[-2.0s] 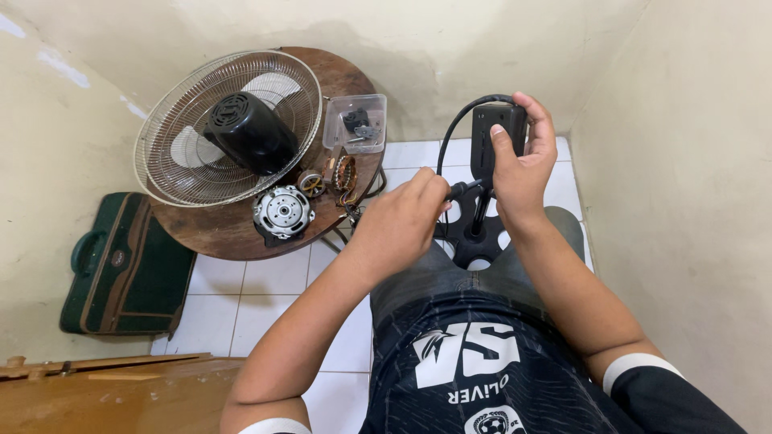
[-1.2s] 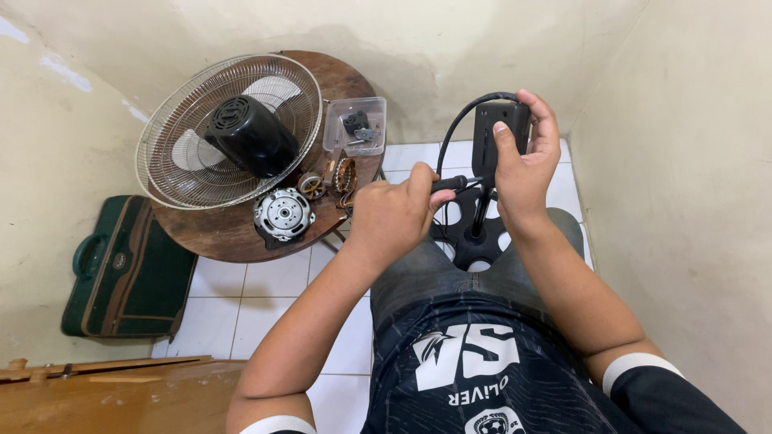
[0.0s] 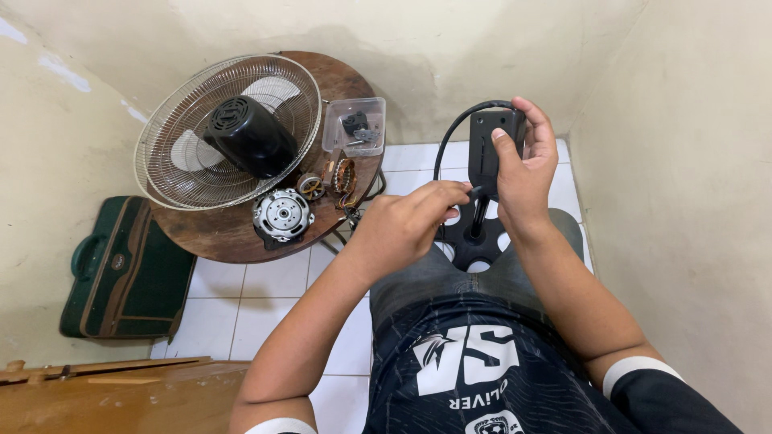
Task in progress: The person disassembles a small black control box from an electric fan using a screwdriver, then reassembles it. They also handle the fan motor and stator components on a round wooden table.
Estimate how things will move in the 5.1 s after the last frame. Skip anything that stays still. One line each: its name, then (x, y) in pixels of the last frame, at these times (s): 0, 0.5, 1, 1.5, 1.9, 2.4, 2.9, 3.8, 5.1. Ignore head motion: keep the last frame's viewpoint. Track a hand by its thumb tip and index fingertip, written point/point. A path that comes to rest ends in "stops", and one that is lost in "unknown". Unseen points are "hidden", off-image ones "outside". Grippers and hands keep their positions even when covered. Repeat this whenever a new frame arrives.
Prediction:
black-handled screwdriver: (462, 193) (459, 193) (451, 189) (449, 188) (455, 190) (452, 194) (443, 185) (445, 186) (451, 193)
left hand: (456, 212)/(463, 196) (467, 210)/(448, 197) (449, 191)/(435, 185) (455, 192)/(437, 180) (455, 207)/(451, 188) (439, 210)/(448, 187) (443, 187)/(424, 169) (448, 188)/(433, 177) (460, 202)/(442, 187)
right hand: (496, 132)/(512, 101) (477, 138)/(505, 99) (469, 150)/(501, 98) (473, 152)/(500, 90) (475, 152)/(502, 92) (476, 151)/(506, 93) (471, 149)/(501, 90) stops

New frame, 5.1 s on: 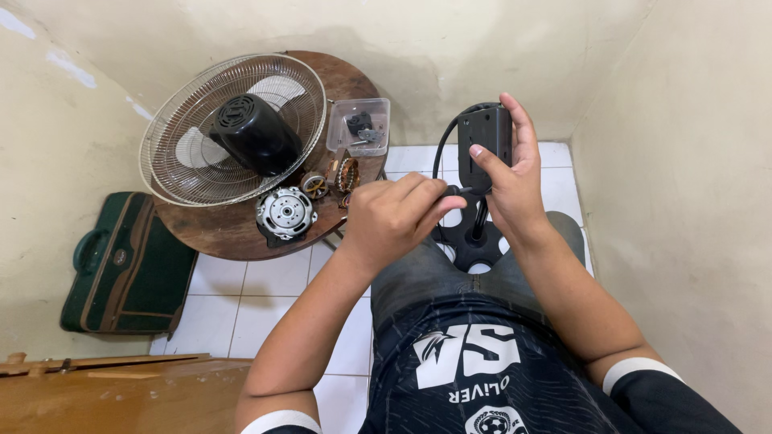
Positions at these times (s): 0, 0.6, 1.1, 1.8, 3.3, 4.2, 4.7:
black fan control box with circuit board and cable: (485, 147) (481, 147) (480, 147) (483, 147) (467, 141) (402, 104) (374, 96)
black control box cover: (480, 147) (477, 147) (476, 147) (478, 147) (466, 142) (398, 105) (369, 98)
black-handled screwdriver: (452, 190) (443, 185) (442, 186) (443, 182) (408, 189) (333, 118) (334, 107)
left hand: (461, 200)/(444, 184) (443, 186)/(434, 173) (443, 195)/(435, 170) (436, 190)/(436, 166) (403, 201)/(406, 181) (344, 123)/(344, 129) (344, 110)/(347, 111)
right hand: (472, 151)/(500, 96) (469, 151)/(497, 96) (468, 152)/(496, 97) (470, 150)/(498, 97) (467, 141)/(486, 87) (393, 103)/(408, 66) (363, 99)/(376, 68)

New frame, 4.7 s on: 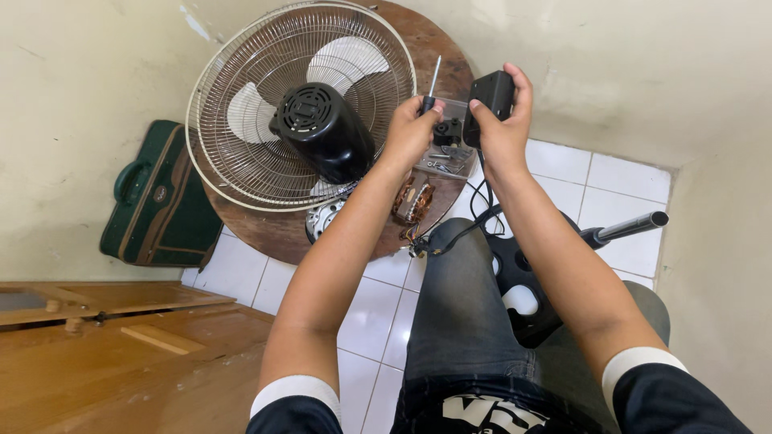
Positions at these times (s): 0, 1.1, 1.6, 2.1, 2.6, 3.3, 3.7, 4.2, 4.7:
black fan control box with circuit board and cable: (490, 106) (455, 111) (454, 107) (457, 113) (460, 114) (470, 120) (489, 129) (512, 142) (569, 190)
black control box cover: (482, 106) (448, 111) (445, 105) (446, 112) (449, 112) (445, 113) (446, 117) (438, 131) (443, 143)
black-handled screwdriver: (429, 99) (435, 107) (432, 103) (431, 106) hidden hidden hidden hidden (488, 165)
left hand: (441, 107)/(444, 107) (442, 113)/(438, 107) (438, 119)/(429, 95) (438, 119)/(429, 99) (446, 125)/(436, 103) (442, 130)/(433, 109) (437, 136)/(432, 109) (430, 141)/(427, 121) (493, 174)/(493, 151)
right hand: (474, 106)/(507, 67) (454, 104)/(457, 70) (443, 111)/(461, 78) (452, 108)/(467, 78) (453, 106)/(467, 79) (484, 110)/(490, 84) (504, 120)/(504, 96) (535, 133)/(531, 107) (606, 184)/(602, 147)

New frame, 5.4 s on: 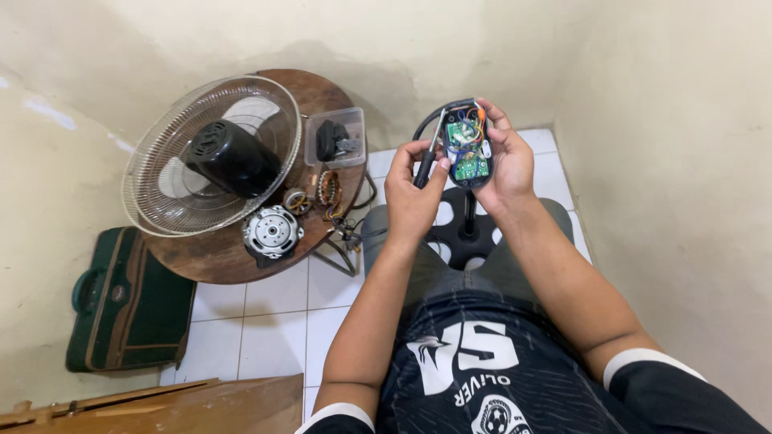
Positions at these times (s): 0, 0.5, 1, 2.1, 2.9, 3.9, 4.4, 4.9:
black fan control box with circuit board and cable: (467, 145) (479, 148) (484, 151) (511, 175) (504, 180) (492, 182) (488, 188) (484, 193)
black-handled screwdriver: (429, 154) (441, 161) (443, 161) (462, 184) (458, 157) (439, 154) stops
left hand: (446, 160)/(434, 145) (460, 171)/(448, 147) (462, 171)/(454, 144) (480, 186)/(463, 180) (490, 171)/(478, 148) (461, 152)/(457, 147) (462, 154)/(460, 151) (462, 155)/(460, 155)
right hand: (490, 127)/(478, 98) (503, 136)/(492, 96) (474, 179)/(503, 100) (507, 202)/(525, 123) (502, 207)/(518, 128) (496, 204)/(499, 152) (491, 210)/(494, 158) (487, 217)/(482, 167)

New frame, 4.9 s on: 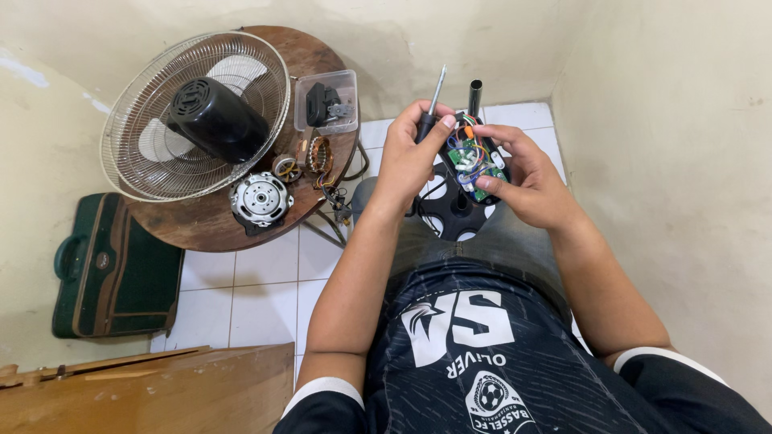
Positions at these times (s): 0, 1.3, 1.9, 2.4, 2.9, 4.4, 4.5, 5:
black fan control box with circuit board and cable: (474, 159) (458, 133) (456, 121) (450, 130) (449, 135) (345, 103) (344, 105) (349, 116)
black-handled screwdriver: (429, 116) (419, 106) (405, 105) (408, 109) (410, 113) (291, 108) (299, 108) (309, 113)
left hand: (452, 118)/(450, 120) (458, 112)/(439, 88) (436, 105)/(423, 95) (446, 110)/(423, 99) (448, 117)/(423, 105) (301, 112)/(293, 108) (308, 111)/(297, 109) (317, 122)/(296, 116)
right hand: (477, 185)/(473, 132) (463, 127)/(469, 88) (459, 121)/(471, 78) (454, 132)/(461, 84) (465, 107)/(459, 93) (344, 80)/(346, 68) (340, 81)/(343, 70) (348, 95)/(348, 89)

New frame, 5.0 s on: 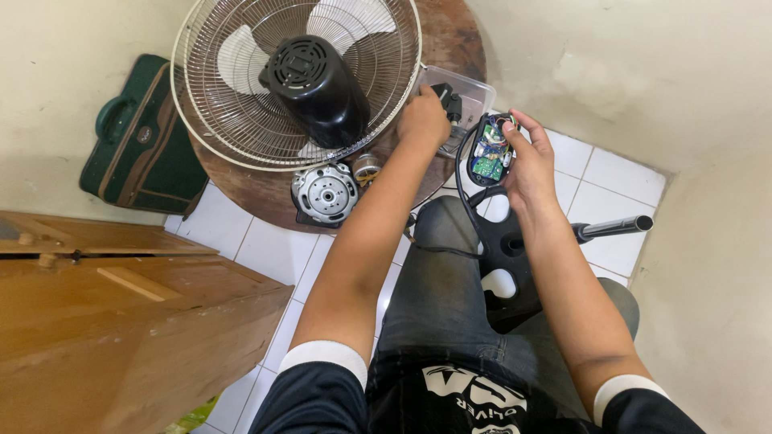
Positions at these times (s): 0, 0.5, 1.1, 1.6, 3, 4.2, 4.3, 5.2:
black fan control box with circuit board and cable: (492, 149) (497, 158) (532, 162) (601, 215) (693, 347) (691, 377) (692, 383) (649, 411)
black control box cover: (442, 99) (446, 110) (499, 97) (591, 201) (667, 305) (665, 344) (666, 349) (625, 378)
black-handled screwdriver: (439, 100) (440, 105) (484, 93) (570, 202) (656, 334) (624, 333) (624, 340) (627, 332)
left hand: (444, 117)/(422, 94) (450, 124)/(426, 101) (516, 124)/(484, 89) (626, 258)/(574, 186) (703, 394)/(676, 328) (681, 384)/(683, 331) (683, 392)/(683, 339) (674, 382)/(704, 341)
right hand: (509, 127)/(511, 114) (512, 133)/(517, 119) (553, 144)/(566, 125) (627, 207)/(651, 179) (727, 332)/(761, 286) (702, 398)/(762, 339) (700, 398)/(762, 343) outside/(709, 348)

